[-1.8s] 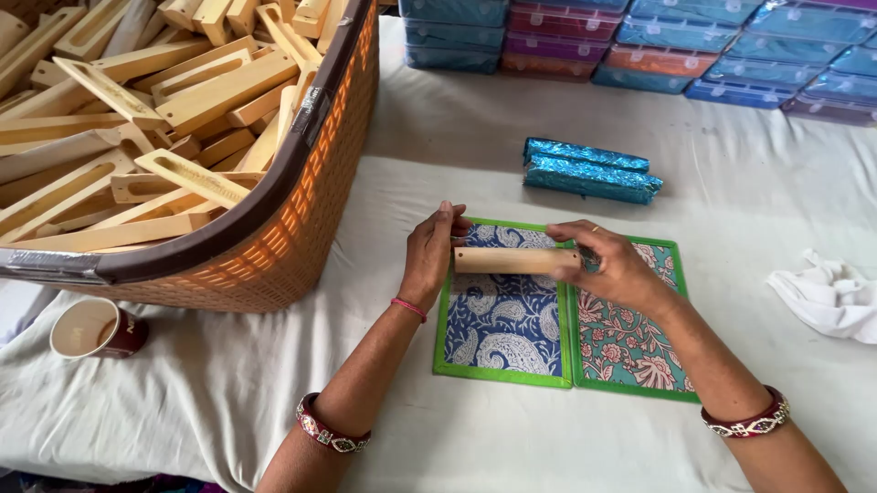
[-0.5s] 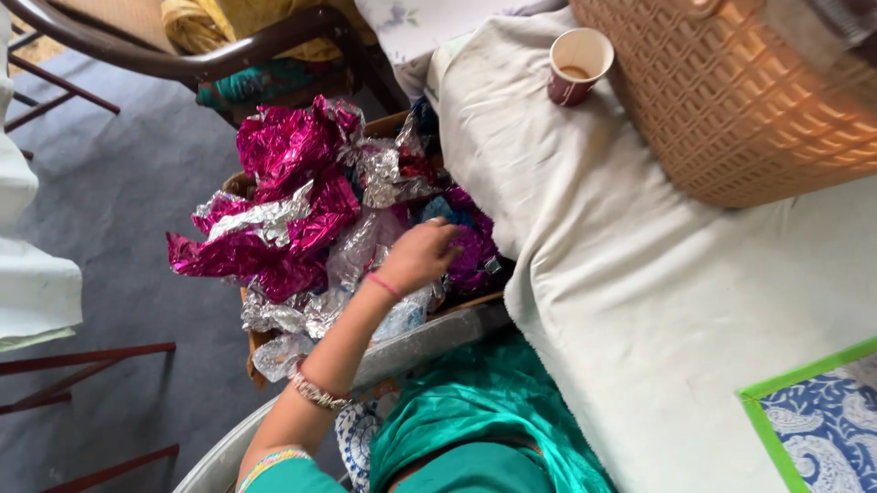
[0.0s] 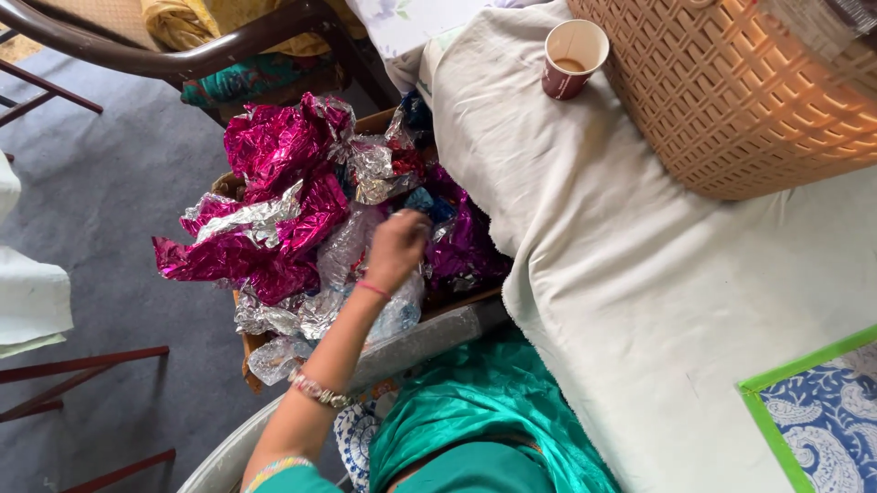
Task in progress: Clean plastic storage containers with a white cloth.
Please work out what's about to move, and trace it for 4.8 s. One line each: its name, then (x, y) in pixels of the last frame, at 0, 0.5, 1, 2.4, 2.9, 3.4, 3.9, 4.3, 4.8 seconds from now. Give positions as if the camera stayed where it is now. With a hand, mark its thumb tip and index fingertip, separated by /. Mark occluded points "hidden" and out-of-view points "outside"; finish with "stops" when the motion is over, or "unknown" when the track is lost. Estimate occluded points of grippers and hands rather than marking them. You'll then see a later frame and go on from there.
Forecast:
large purple and silver foil sheet: (459, 249) (434, 248) (419, 261) (590, 261) (666, 295) (676, 324) (793, 438) outside outside
crumpled purple foil piece: (452, 196) (452, 196) (452, 196) (452, 196) (451, 178) (455, 226) (522, 255) stops
crumpled blue foil piece: (428, 205) (419, 197) (407, 207) (407, 207) hidden hidden hidden hidden hidden
left hand: (424, 236)/(429, 226) (388, 226)/(394, 213) (354, 230)/(360, 219) (477, 233)/(471, 189) (413, 190)/(414, 196) (456, 257)/(452, 258) (540, 235)/(542, 218) outside outside

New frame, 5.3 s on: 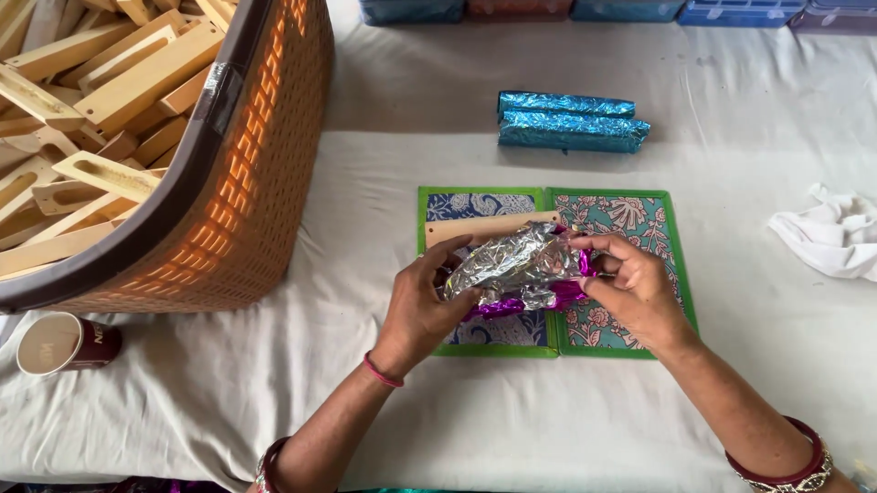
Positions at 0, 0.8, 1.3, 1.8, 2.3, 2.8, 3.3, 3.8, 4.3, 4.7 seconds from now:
large purple and silver foil sheet: (518, 270) (506, 284) (527, 282) (538, 284) (528, 298) (528, 334) (514, 366) (511, 374) (520, 372) (519, 380)
small purple foil scrap: hidden hidden hidden hidden hidden hidden hidden (584, 257) (596, 235) (596, 235)
left hand: (480, 293)/(469, 239) (505, 323)/(505, 291) (494, 296)/(485, 295) (476, 284)/(472, 291) (477, 295)/(479, 285) (524, 293)/(520, 246) (548, 310)/(540, 313) (554, 324)/(550, 322) (553, 313)/(548, 314) (552, 320)/(541, 327)
right hand: (581, 283)/(572, 244) (585, 277)/(579, 252) (585, 310)/(590, 292) (614, 255)/(611, 259) (615, 283)/(600, 240) (600, 268)/(591, 270) (586, 281)/(579, 280) (582, 276)/(578, 275) (860, 281)/(860, 272) (613, 268)/(616, 227)

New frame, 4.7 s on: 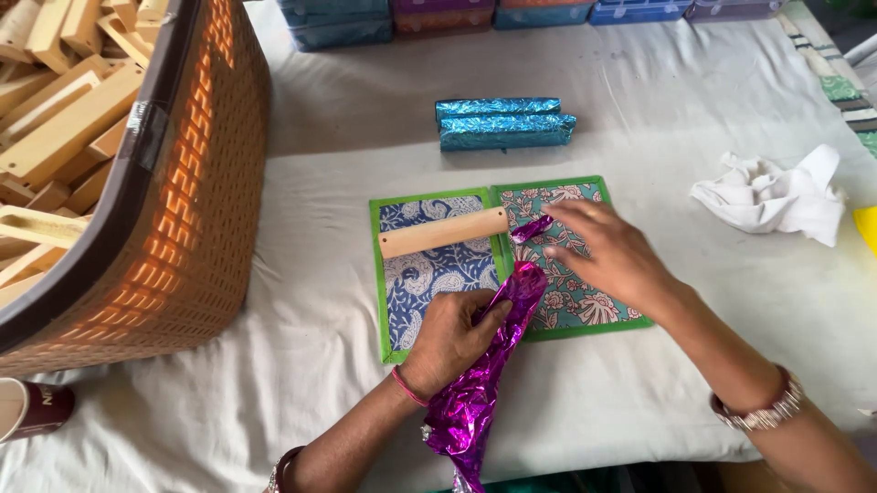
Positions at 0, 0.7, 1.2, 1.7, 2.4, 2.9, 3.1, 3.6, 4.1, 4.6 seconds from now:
large purple and silver foil sheet: (482, 370) (497, 340) (555, 277) (549, 304) (529, 322) (542, 329) (547, 323) (550, 313) (548, 321) (549, 325)
left hand: (505, 306)/(496, 316) (476, 268)/(499, 272) (479, 281)/(464, 244) (463, 277)/(462, 261) (457, 296)/(453, 283) (463, 304)/(454, 280) (474, 308)/(466, 267) (567, 419)/(560, 316) (561, 432)/(553, 308) (554, 431)/(552, 311)
right hand: (554, 250)/(551, 211) (544, 402)/(542, 324) (595, 260)/(577, 246) (603, 279)/(598, 256) (565, 361)/(563, 293) (612, 332)/(624, 296) (616, 321)/(631, 311) (664, 322)/(664, 308) (609, 384)/(611, 329) (611, 406)/(600, 384)

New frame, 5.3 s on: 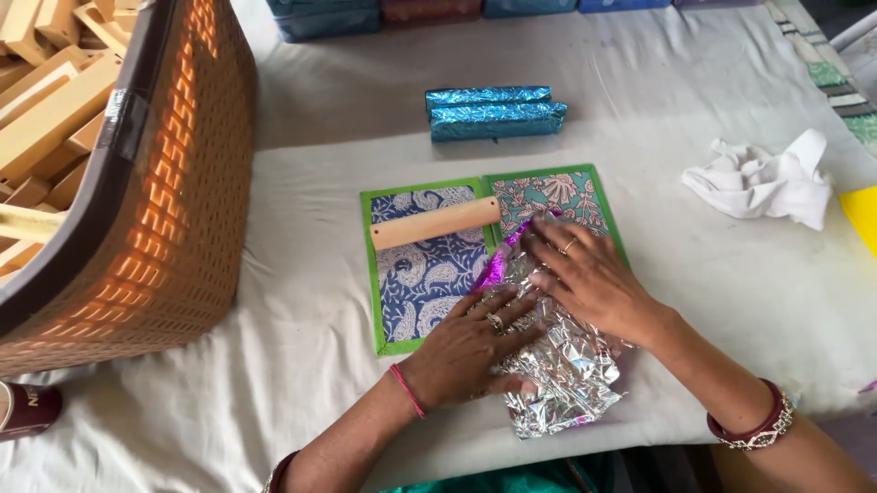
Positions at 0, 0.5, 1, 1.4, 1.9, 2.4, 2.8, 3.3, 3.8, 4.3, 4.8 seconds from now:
wooden block with two small holes: (434, 222) (434, 222) (434, 222) (434, 222) (434, 222) (434, 222) (408, 206) (407, 193) (405, 222) (493, 164) (496, 209)
large purple and silver foil sheet: (548, 336) (537, 330) (528, 329) (532, 328) (527, 317) (521, 322) (537, 313) (532, 307) (533, 320) (518, 291) (512, 278)
left hand: (534, 391)/(535, 320) (480, 275)/(447, 244) (451, 245)/(441, 247) (534, 322)/(518, 257) (514, 340)/(489, 246) (530, 306)/(517, 249) (532, 317)/(516, 256) (531, 317)/(516, 255) (532, 318)/(516, 256) (519, 297)/(510, 234) (500, 306)/(492, 254)
right hand: (534, 287)/(525, 244) (522, 295)/(522, 240) (524, 294)/(524, 240) (537, 294)/(533, 238) (522, 324)/(525, 247) (536, 318)/(524, 249) (438, 215)/(426, 188) (425, 212)/(412, 181) (425, 238)/(403, 204) (503, 197)/(496, 147) (506, 230)/(498, 191)

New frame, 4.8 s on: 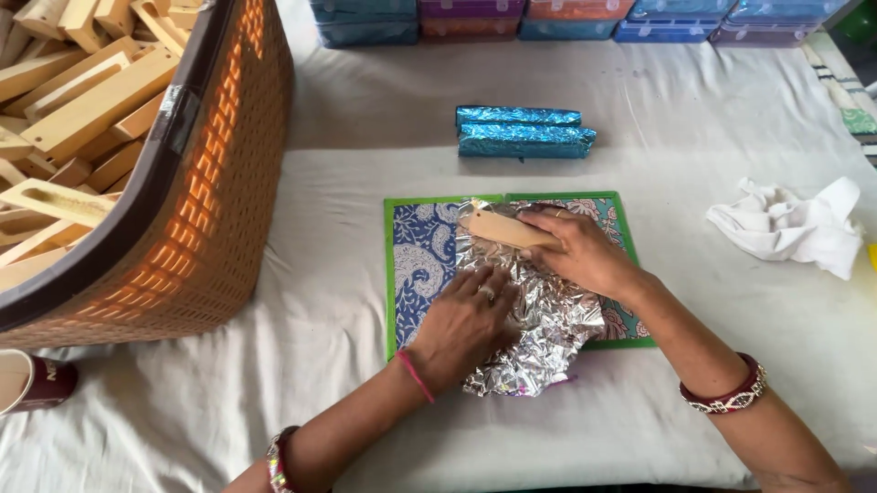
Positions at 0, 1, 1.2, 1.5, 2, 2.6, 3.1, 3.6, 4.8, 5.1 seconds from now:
left hand: (515, 329)/(510, 276) (474, 221)/(462, 193) (457, 214)/(442, 187) (474, 221)/(446, 187) (484, 238)/(452, 191) (484, 237)/(467, 213) (485, 238)/(469, 216) (484, 241)/(469, 221) (486, 247)/(473, 227) (486, 247)/(473, 227)
right hand: (527, 253)/(522, 214) (522, 253)/(512, 217) (522, 255)/(513, 217) (522, 255)/(513, 217) (589, 237)/(580, 211) (590, 253)/(590, 231) (586, 229)/(583, 222) (575, 237)/(565, 203) (564, 220)/(570, 202) (577, 219)/(575, 210)

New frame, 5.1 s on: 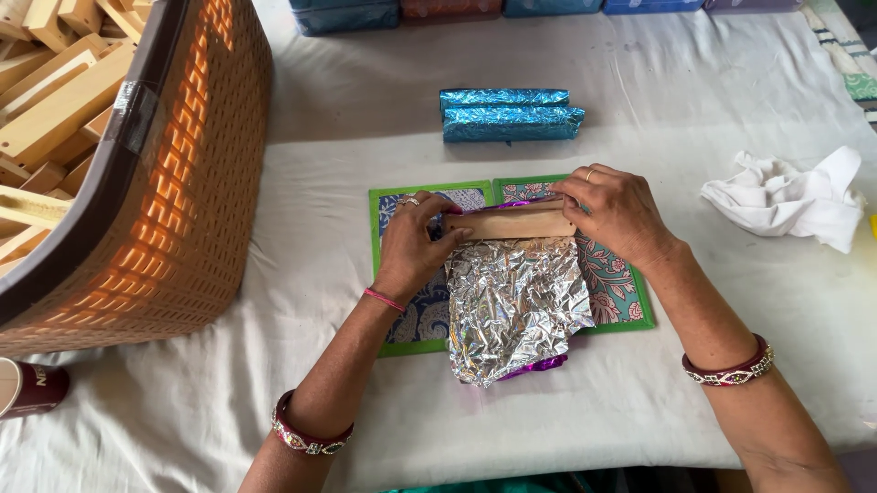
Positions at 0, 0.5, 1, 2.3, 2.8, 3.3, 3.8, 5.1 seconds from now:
large purple and silver foil sheet: (517, 293) (516, 291) (501, 283) (500, 274) (498, 268) (497, 267) stops
left hand: (469, 233)/(456, 213) (468, 236)/(456, 212) (453, 231)/(449, 216) (457, 234)/(453, 206) (443, 236)/(441, 201) (456, 239)/(454, 203) (443, 239)/(441, 197) (418, 230)/(425, 189)
right hand: (563, 200)/(562, 190) (552, 238)/(542, 192) (546, 238)/(544, 213) (547, 229)/(544, 202) (545, 241)/(547, 208) (540, 241)/(544, 210) (536, 240)/(542, 208) (530, 249)/(530, 221)

